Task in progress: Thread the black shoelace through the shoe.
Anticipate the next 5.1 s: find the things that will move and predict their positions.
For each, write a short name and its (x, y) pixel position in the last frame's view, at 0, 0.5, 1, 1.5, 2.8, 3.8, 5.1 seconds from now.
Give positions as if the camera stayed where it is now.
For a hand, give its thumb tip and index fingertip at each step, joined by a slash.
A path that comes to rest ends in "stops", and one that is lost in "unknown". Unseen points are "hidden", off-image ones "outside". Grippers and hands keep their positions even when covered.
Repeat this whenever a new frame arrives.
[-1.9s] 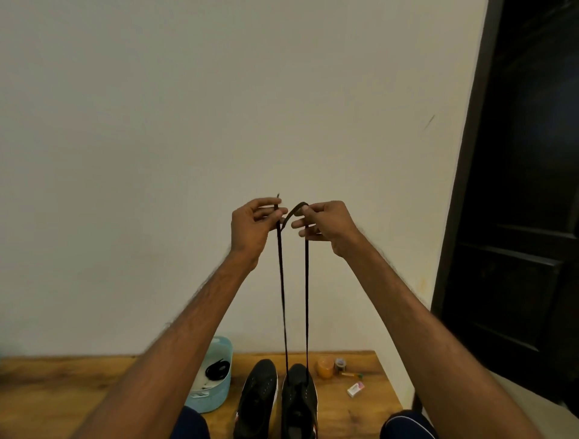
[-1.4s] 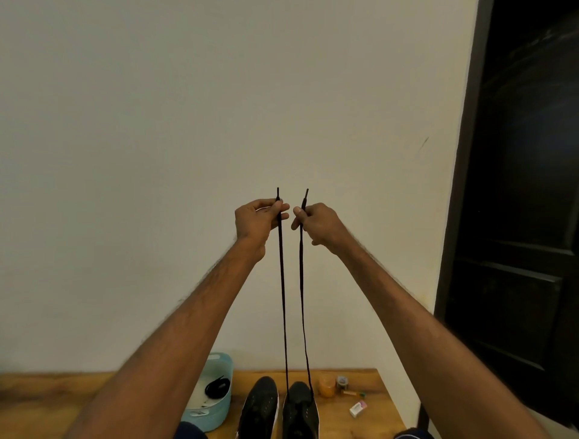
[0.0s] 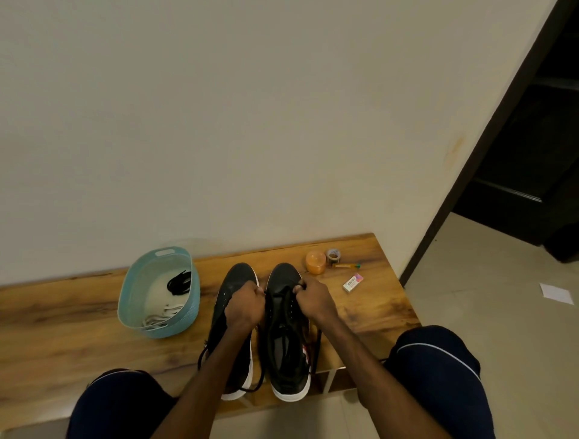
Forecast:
black shoelace: (284, 293) (282, 294) (246, 314) (253, 206) (255, 177) (291, 218) (260, 329)
black sneaker with white sole: (232, 329) (232, 329) (232, 329) (232, 329) (232, 329) (232, 329) (214, 311)
left hand: (257, 288)/(259, 297) (255, 288)/(258, 299) (214, 171)/(214, 164) outside unknown
right hand: (298, 286)/(295, 289) (297, 287)/(293, 289) (278, 197)/(270, 198) outside unknown

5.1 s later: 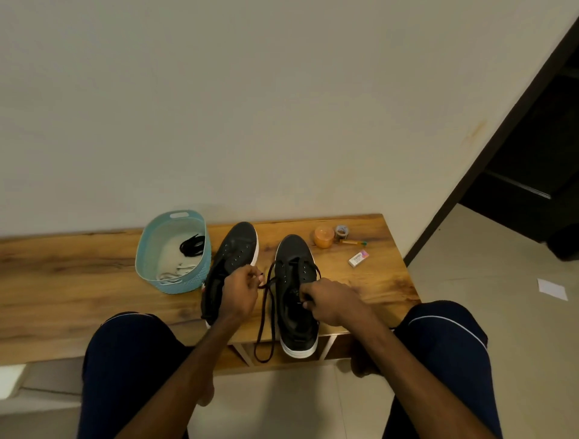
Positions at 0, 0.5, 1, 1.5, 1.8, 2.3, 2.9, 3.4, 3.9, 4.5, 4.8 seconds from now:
black shoelace: (270, 291) (273, 296) (327, 286) (327, 290) (327, 291) (327, 289) (278, 302) (265, 277) (264, 255) (277, 316) (272, 294)
left hand: (260, 275)/(262, 274) (252, 292)/(258, 278) (301, 274)/(283, 268) (300, 272)/(282, 266) (300, 273)/(284, 265) (269, 262)/(272, 261) (277, 266)/(278, 272) (249, 239)/(248, 248) (214, 216)/(221, 228) (287, 278)/(280, 281) (274, 289)/(269, 307)
right hand: (305, 303)/(301, 302) (316, 277)/(313, 277) (306, 261)/(305, 263) (301, 270)/(297, 272) (301, 271)/(295, 273) (292, 266)/(291, 271) (287, 270)/(297, 259) (289, 286)/(309, 256) stops

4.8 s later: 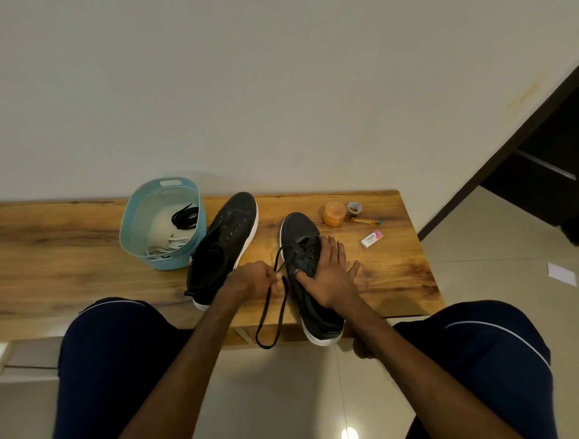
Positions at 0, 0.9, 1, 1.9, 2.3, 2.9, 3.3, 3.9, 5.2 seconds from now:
black shoelace: (277, 276) (266, 268) (264, 265) (280, 246) (269, 273) (272, 275) (274, 274) (308, 244) (324, 240)
left hand: (279, 270)/(273, 290) (250, 198)/(265, 194) (243, 194)/(255, 185) (212, 219)/(204, 218) (282, 227)/(279, 229) (292, 231)/(302, 224) (286, 236)/(296, 233) (306, 241)/(305, 241) (320, 265)/(285, 238)
right hand: (293, 269)/(323, 235) (263, 245)/(268, 223) (260, 246)/(263, 225) (314, 196)/(309, 188) (293, 218)/(298, 211) (302, 227)/(302, 221) (312, 273)/(312, 248) (327, 252)/(320, 245) (352, 216)/(344, 217)

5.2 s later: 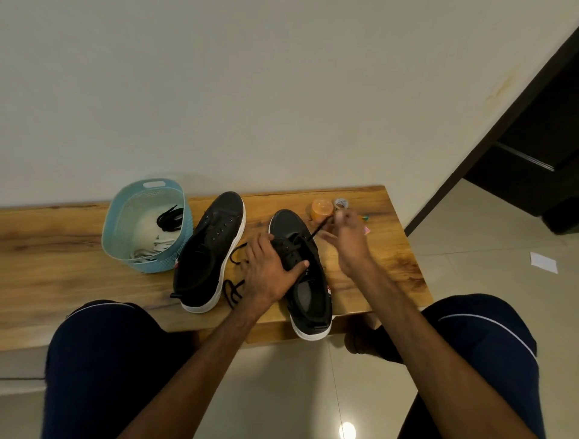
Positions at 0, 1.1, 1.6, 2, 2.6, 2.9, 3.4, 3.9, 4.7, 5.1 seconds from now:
black shoelace: (310, 237) (297, 247) (312, 238) (298, 252) (324, 272) (328, 272) (326, 272) (294, 253) (286, 252) (265, 255)
left hand: (307, 263)/(272, 237) (303, 273)/(264, 248) (304, 274)/(262, 250) (308, 279)/(273, 249) (296, 269)/(272, 246) (296, 260)/(280, 249) (290, 257)/(282, 252) (278, 253)/(279, 249) (278, 253)/(279, 252) (234, 222)/(247, 225)
right hand: (338, 212)/(329, 214) (307, 247)/(307, 244) (354, 214)/(353, 221) (304, 250)/(307, 250) (327, 246)/(332, 235) (352, 249)/(356, 228) (333, 242)/(320, 241) (294, 254)/(293, 253) (287, 255)/(289, 243) (290, 264)/(298, 238)

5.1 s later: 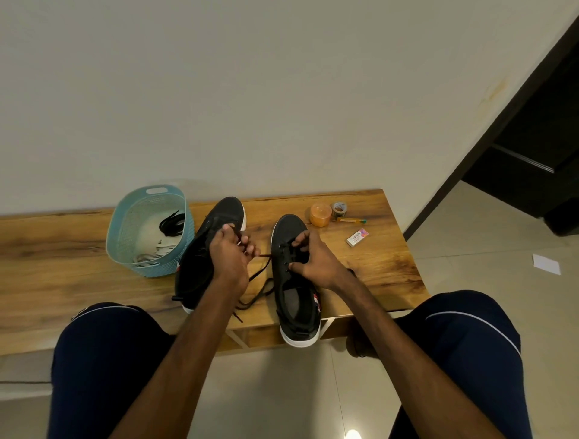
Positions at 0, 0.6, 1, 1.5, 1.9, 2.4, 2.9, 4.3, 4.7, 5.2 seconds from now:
black shoelace: (264, 258) (260, 262) (262, 256) (269, 275) (266, 270) (263, 258) (239, 254) (269, 254) (282, 243) (288, 252)
left hand: (234, 226)/(246, 228) (244, 215)/(251, 229) (252, 220)/(262, 228) (264, 262)/(263, 282) (265, 274)/(259, 266) (237, 207)/(250, 212) (222, 210)/(238, 197) (265, 243)/(269, 252) (279, 244)/(287, 237) (285, 254)/(285, 252)
right hand: (289, 267)/(297, 241) (289, 271)/(310, 240) (289, 272)/(309, 240) (289, 272)/(310, 239) (288, 272)/(308, 239) (284, 255)/(288, 237) (235, 268)/(239, 243) (294, 233)/(294, 232) (291, 238)/(288, 227) (292, 269)/(301, 256)

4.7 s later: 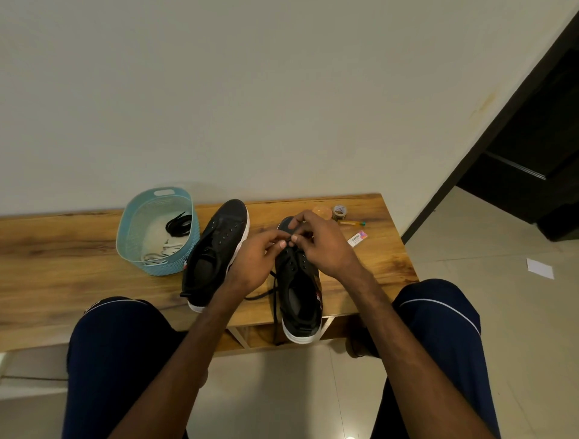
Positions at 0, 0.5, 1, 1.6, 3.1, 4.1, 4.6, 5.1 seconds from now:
black shoelace: (286, 243) (291, 251) (303, 258) (305, 258) (312, 242) (308, 253) (311, 253) (328, 247)
left hand: (283, 243)/(291, 236) (288, 253)/(288, 252) (298, 258)/(299, 256) (298, 258)/(298, 259) (302, 272)/(261, 253) (302, 274)/(271, 252) stops
right hand: (295, 237)/(292, 227) (295, 268)/(303, 255) (318, 263)/(308, 256) (320, 265)/(307, 252) (329, 219)/(327, 221) (310, 247)/(310, 249) (316, 251)/(319, 248) (322, 222)/(316, 228)

